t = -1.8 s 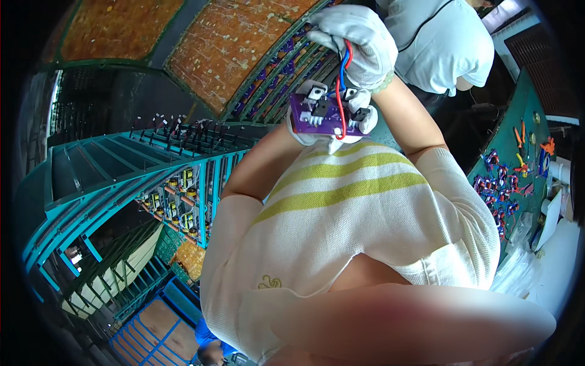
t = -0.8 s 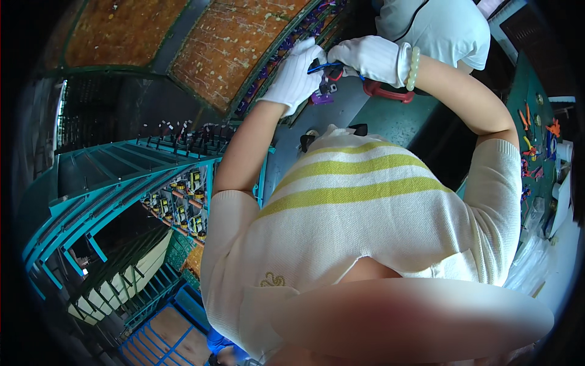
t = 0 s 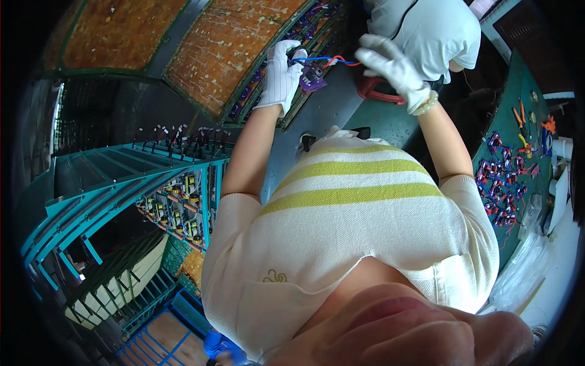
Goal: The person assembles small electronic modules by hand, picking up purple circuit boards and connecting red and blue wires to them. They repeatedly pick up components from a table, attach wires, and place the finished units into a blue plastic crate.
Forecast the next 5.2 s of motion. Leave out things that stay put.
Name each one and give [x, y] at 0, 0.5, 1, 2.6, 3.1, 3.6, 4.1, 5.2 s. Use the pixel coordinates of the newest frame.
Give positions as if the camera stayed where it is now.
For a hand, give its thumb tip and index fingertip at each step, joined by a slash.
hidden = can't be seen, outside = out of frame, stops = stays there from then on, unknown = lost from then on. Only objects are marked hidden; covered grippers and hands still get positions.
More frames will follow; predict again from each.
purple circuit board with red and blue wires: [310, 75] [300, 70] [315, 90] [321, 77] [333, 57] [336, 65] [342, 65] [277, 62]
left hand: [297, 57]/[295, 44] [262, 50]/[291, 49] [265, 49]/[292, 57] [341, 78]/[331, 66] [308, 52]/[306, 49] [316, 43]/[326, 57] [316, 42]/[330, 48] [267, 34]/[284, 43]
right hand: [365, 51]/[363, 42] [368, 55]/[361, 57] [363, 63]/[362, 59] [342, 52]/[331, 58] [350, 51]/[346, 49] [354, 56]/[348, 52] [365, 51]/[358, 52] [277, 77]/[276, 30]

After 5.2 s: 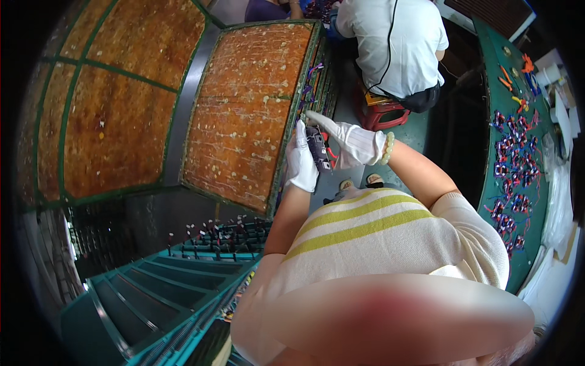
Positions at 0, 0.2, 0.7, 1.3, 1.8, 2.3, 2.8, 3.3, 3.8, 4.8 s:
purple circuit board with red and blue wires: [317, 148] [297, 153] [327, 126] [514, 99] [505, 99] stops
wooden tray with green metal frame: [247, 110] [247, 110] [247, 110] [247, 110] [247, 110] [252, 108] [210, 92] [156, 68] [140, 101] [140, 101]
left hand: [300, 124]/[318, 128] [293, 129]/[293, 140] [326, 101]/[332, 112] [370, 115]/[384, 115] [321, 157]/[327, 153] [281, 160]/[284, 155] [226, 165]/[224, 156] [103, 140]/[109, 128] [176, 131]/[182, 119] [228, 155]/[230, 144]
right hand: [331, 168]/[310, 119] [324, 158]/[315, 146] [387, 141]/[385, 135] [520, 93]/[516, 93] [524, 84]/[527, 85] [378, 109]/[374, 108] [306, 109]/[303, 108] [294, 78]/[291, 63] [306, 90]/[301, 79] [295, 54]/[296, 57]

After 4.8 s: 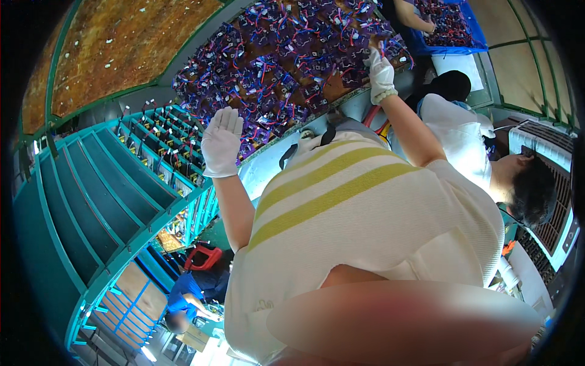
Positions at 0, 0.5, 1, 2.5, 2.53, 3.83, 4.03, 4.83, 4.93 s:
purple circuit board with red and blue wires: hidden [333, 57] [266, 103] [246, 170] [243, 169] [263, 162] [257, 195] [224, 163] [217, 170]
left hand: [212, 122]/[220, 111] [318, 85]/[293, 66] [247, 91]/[254, 82] [243, 167]/[262, 162] [241, 161]/[260, 162] [262, 182]/[254, 168] [254, 201]/[262, 183] [188, 155]/[218, 141] [176, 163]/[211, 146]
right hand: [371, 54]/[370, 52] [365, 55]/[351, 63] [348, 50]/[339, 50] [275, 154]/[268, 147] [268, 154]/[262, 146] [277, 180]/[277, 173] [270, 171]/[259, 163] [279, 177]/[279, 181] [292, 165]/[287, 167]

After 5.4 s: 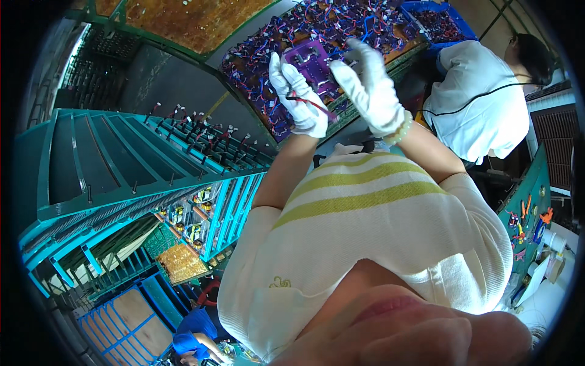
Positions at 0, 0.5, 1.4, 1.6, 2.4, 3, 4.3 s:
purple circuit board with red and blue wires: [309, 68] [326, 85] [297, 66] [292, 63] [316, 76] [304, 75] [317, 83]
left hand: [285, 71]/[274, 56] [272, 67]/[302, 59] [306, 60]/[297, 55] [286, 62]/[286, 60] [281, 64]/[293, 66] [271, 65]/[285, 72] [295, 87]/[311, 87]
right hand: [335, 71]/[357, 42] [329, 62]/[324, 61] [300, 63]/[313, 47] [299, 64]/[306, 49] [349, 63]/[325, 44] [320, 87]/[325, 76] [353, 80]/[353, 59]

